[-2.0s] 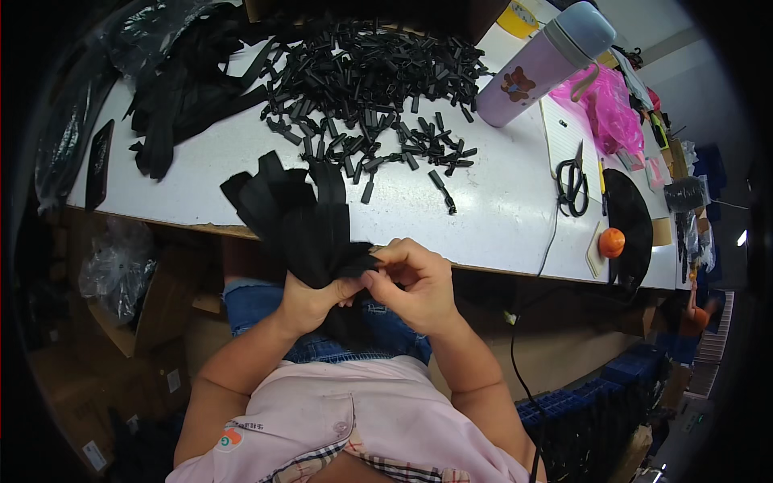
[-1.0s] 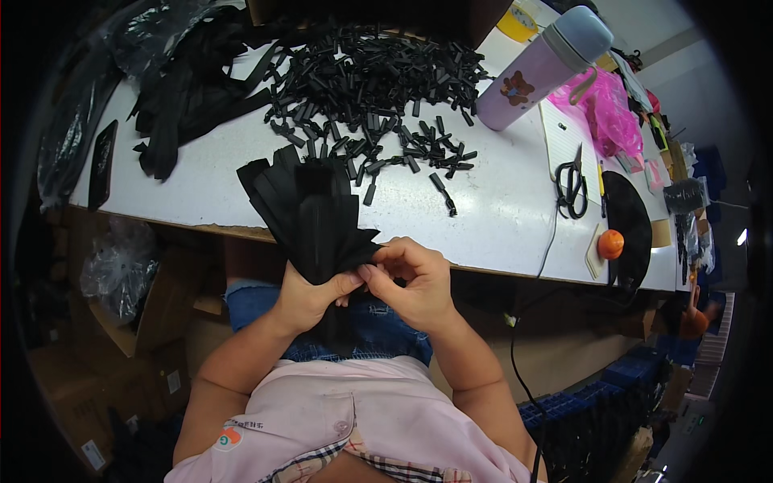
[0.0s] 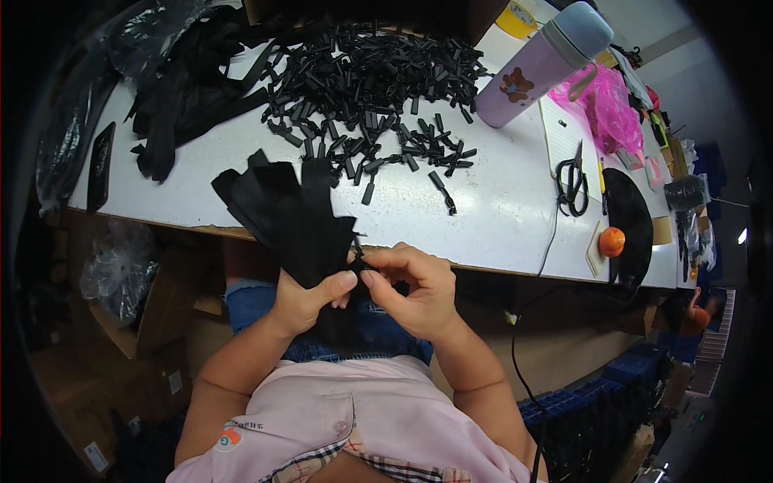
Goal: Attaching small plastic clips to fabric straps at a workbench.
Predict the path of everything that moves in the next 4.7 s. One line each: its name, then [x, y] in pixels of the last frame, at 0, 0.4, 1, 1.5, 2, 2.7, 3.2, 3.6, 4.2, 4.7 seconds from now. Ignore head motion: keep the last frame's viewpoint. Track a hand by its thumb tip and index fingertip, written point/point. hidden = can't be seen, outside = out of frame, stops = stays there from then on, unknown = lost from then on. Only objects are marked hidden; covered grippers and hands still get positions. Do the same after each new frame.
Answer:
bundle of black fabric straps: [300, 229] [262, 224] [258, 228] [266, 239] [264, 237] [260, 245] [302, 295] [270, 228] [261, 227] [275, 236]
small black plastic clip: hidden hidden [322, 174] [322, 174] [322, 174] [322, 174] [322, 174] [358, 232] [347, 235] [336, 238]
left hand: [353, 277]/[352, 264] [321, 253]/[319, 244] [305, 256]/[311, 255] [321, 267]/[329, 256] [314, 286]/[326, 267] [326, 270]/[323, 248] [339, 297]/[343, 282] [325, 262]/[319, 240] [316, 257]/[311, 240] [331, 264]/[328, 247]
right hand: [370, 276]/[369, 259] [345, 303]/[355, 296] [356, 218]/[359, 180] [346, 256]/[346, 260] [352, 250]/[338, 274] [355, 260]/[363, 231] [344, 274]/[344, 280] [355, 226]/[363, 215] [352, 214]/[348, 207] [346, 262]/[349, 246]

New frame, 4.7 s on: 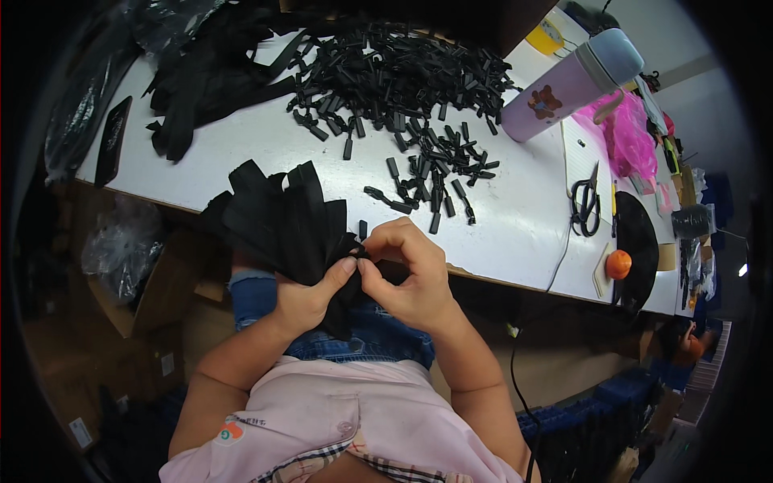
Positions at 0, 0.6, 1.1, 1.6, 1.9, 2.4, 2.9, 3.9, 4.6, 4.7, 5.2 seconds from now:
bundle of black fabric straps: [295, 229] [290, 229] [295, 230] [292, 234] [296, 238] [269, 215] [321, 241] [305, 226] [264, 219] [272, 215] [298, 221]
small black plastic clip: [362, 238] [358, 237] [363, 265] [364, 268] [367, 267] hidden hidden hidden hidden hidden hidden
small black plastic clip: [389, 200] [389, 200] [389, 200] [389, 200] [389, 200] [389, 200] [389, 200] [389, 200] [368, 191] [367, 196] [361, 228]
left hand: [348, 263]/[347, 245] [354, 266]/[354, 246] [353, 272]/[354, 252] [354, 274]/[357, 253] [356, 277]/[360, 258] [335, 249]/[336, 240] [344, 321]/[365, 286] [351, 276]/[348, 250] [326, 248]/[322, 233] [329, 247]/[325, 230] [353, 258]/[347, 235]
right hand: [365, 263]/[371, 247] [365, 268]/[370, 255] [371, 275]/[372, 273] [364, 278]/[365, 276] [371, 279]/[367, 281] [350, 300]/[359, 292] [402, 228]/[381, 226] [367, 276]/[366, 271] [357, 203]/[370, 189] [367, 199]/[379, 187] [373, 255]/[368, 243]

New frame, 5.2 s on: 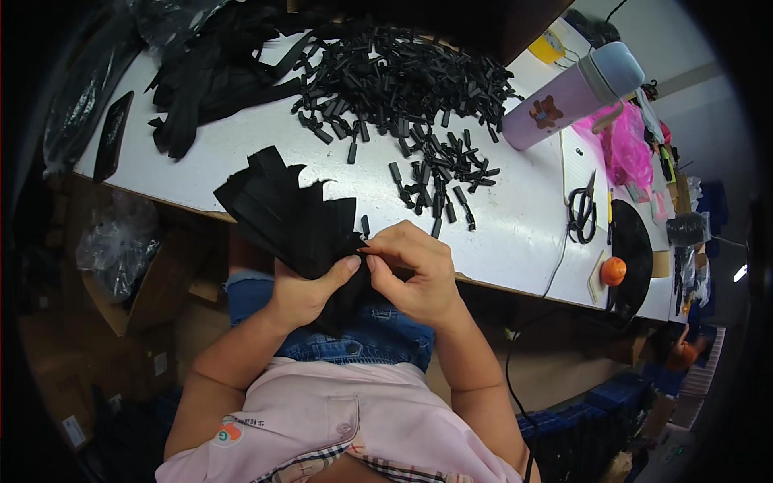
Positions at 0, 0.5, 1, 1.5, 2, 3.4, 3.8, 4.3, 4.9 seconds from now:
bundle of black fabric straps: [300, 223] [290, 223] [288, 222] [292, 225] [296, 236] [301, 250] [318, 233] [310, 245] [306, 213]
small black plastic clip: [365, 232] [358, 246] [365, 252] [364, 244] [372, 249] [381, 255] [379, 252] [380, 251] hidden
left hand: [353, 262]/[348, 239] [353, 260]/[349, 239] [352, 268]/[355, 247] [355, 267]/[357, 245] [363, 282]/[359, 252] [368, 289]/[368, 269] [361, 284]/[361, 261] [365, 287]/[363, 263] [350, 264]/[345, 250]
right hand: [375, 259]/[369, 247] [367, 261]/[366, 246] [371, 270]/[371, 266] [368, 270]/[365, 271] [374, 275]/[376, 267] [377, 283]/[383, 272] [373, 278]/[379, 271] [376, 284]/[382, 273] [361, 278]/[369, 251]

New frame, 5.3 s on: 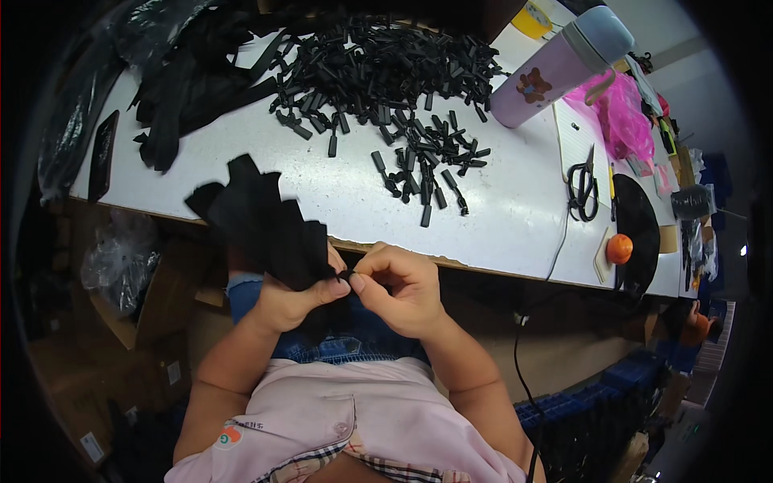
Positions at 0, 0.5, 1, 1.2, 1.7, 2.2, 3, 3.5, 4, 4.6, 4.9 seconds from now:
bundle of black fabric straps: [273, 232] [280, 229] [300, 223] [306, 223] [271, 228] [292, 216] [277, 221] [318, 213] [309, 213] [319, 317] [293, 211]
left hand: [346, 282]/[337, 266] [345, 260]/[339, 246] [355, 264]/[351, 246] [357, 263]/[353, 246] [348, 261]/[347, 239] [352, 266]/[352, 245] [341, 252]/[340, 240] [351, 283]/[352, 263] [347, 265]/[348, 259] [355, 281]/[354, 266] [345, 248]/[341, 225]
right hand: [358, 281]/[363, 281] [392, 217]/[394, 209] [375, 254]/[376, 245] [376, 258]/[374, 250] [364, 261]/[366, 252] [368, 262]/[370, 264] [350, 291]/[358, 283] [381, 239]/[386, 231] [378, 292]/[384, 296] [363, 262]/[364, 262] [395, 200]/[403, 196]

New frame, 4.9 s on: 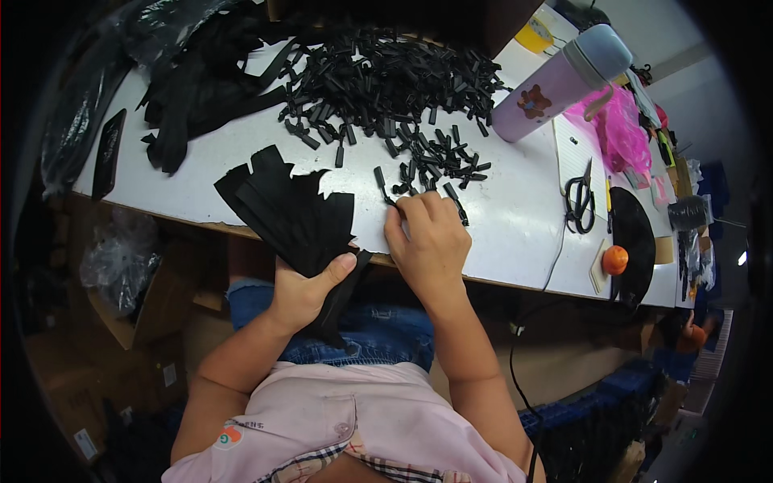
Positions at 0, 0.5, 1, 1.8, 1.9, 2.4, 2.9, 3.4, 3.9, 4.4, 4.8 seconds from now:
bundle of black fabric straps: [300, 220] [319, 234] [290, 235] [299, 231] [301, 220] [298, 217] [291, 236] [303, 215] [257, 220] [208, 198] [203, 177]
small black plastic clip: [384, 187] [377, 217] [369, 251] [369, 264] [370, 267] hidden hidden hidden hidden hidden hidden
left hand: [349, 257]/[346, 235] [363, 272]/[362, 249] [354, 269]/[353, 245] [357, 274]/[359, 253] [355, 271]/[356, 254] [351, 254]/[344, 233] [355, 278]/[350, 244] [355, 278]/[352, 245] [337, 252]/[327, 241] [267, 213]/[260, 202] [255, 196]/[249, 185]
right hand: [398, 211]/[406, 207] [379, 270]/[376, 262] [374, 270]/[376, 265] [371, 277]/[369, 272] [374, 278]/[375, 270] [354, 277]/[367, 266] [365, 272]/[365, 275] [368, 281]/[368, 281] [399, 256]/[402, 245] [448, 252]/[453, 242] [319, 290]/[323, 269]

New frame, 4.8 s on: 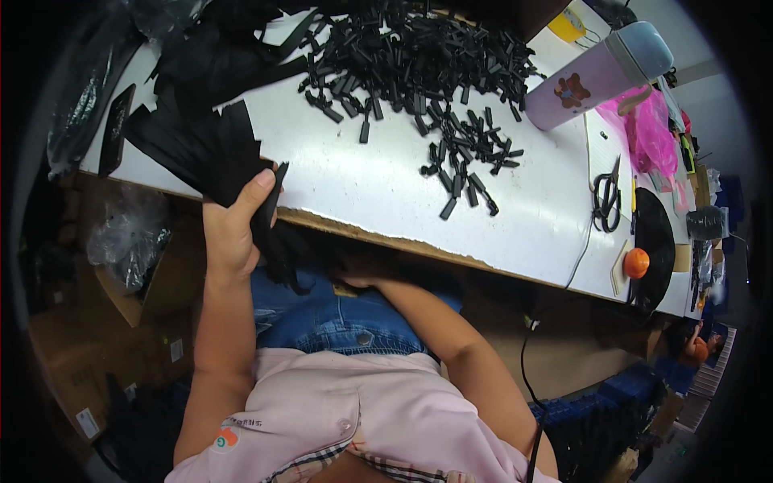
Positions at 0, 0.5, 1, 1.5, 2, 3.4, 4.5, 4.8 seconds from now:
bundle of black fabric straps: [208, 155] [215, 176] [220, 169] [309, 176] [377, 150] [363, 200] [336, 223] [343, 213]
small black plastic clip: [483, 193] [483, 193] [483, 193] [483, 193] [476, 200] [430, 244] [418, 253] [415, 261]
left hand: [266, 175]/[260, 162] [278, 200]/[266, 176] [275, 196]/[261, 167] [362, 217]/[352, 197] [425, 207]/[405, 184] [412, 256]/[409, 228] [406, 263]/[407, 234] [403, 268]/[405, 242]
right hand: [332, 273]/[337, 250] [285, 212]/[284, 190] unknown

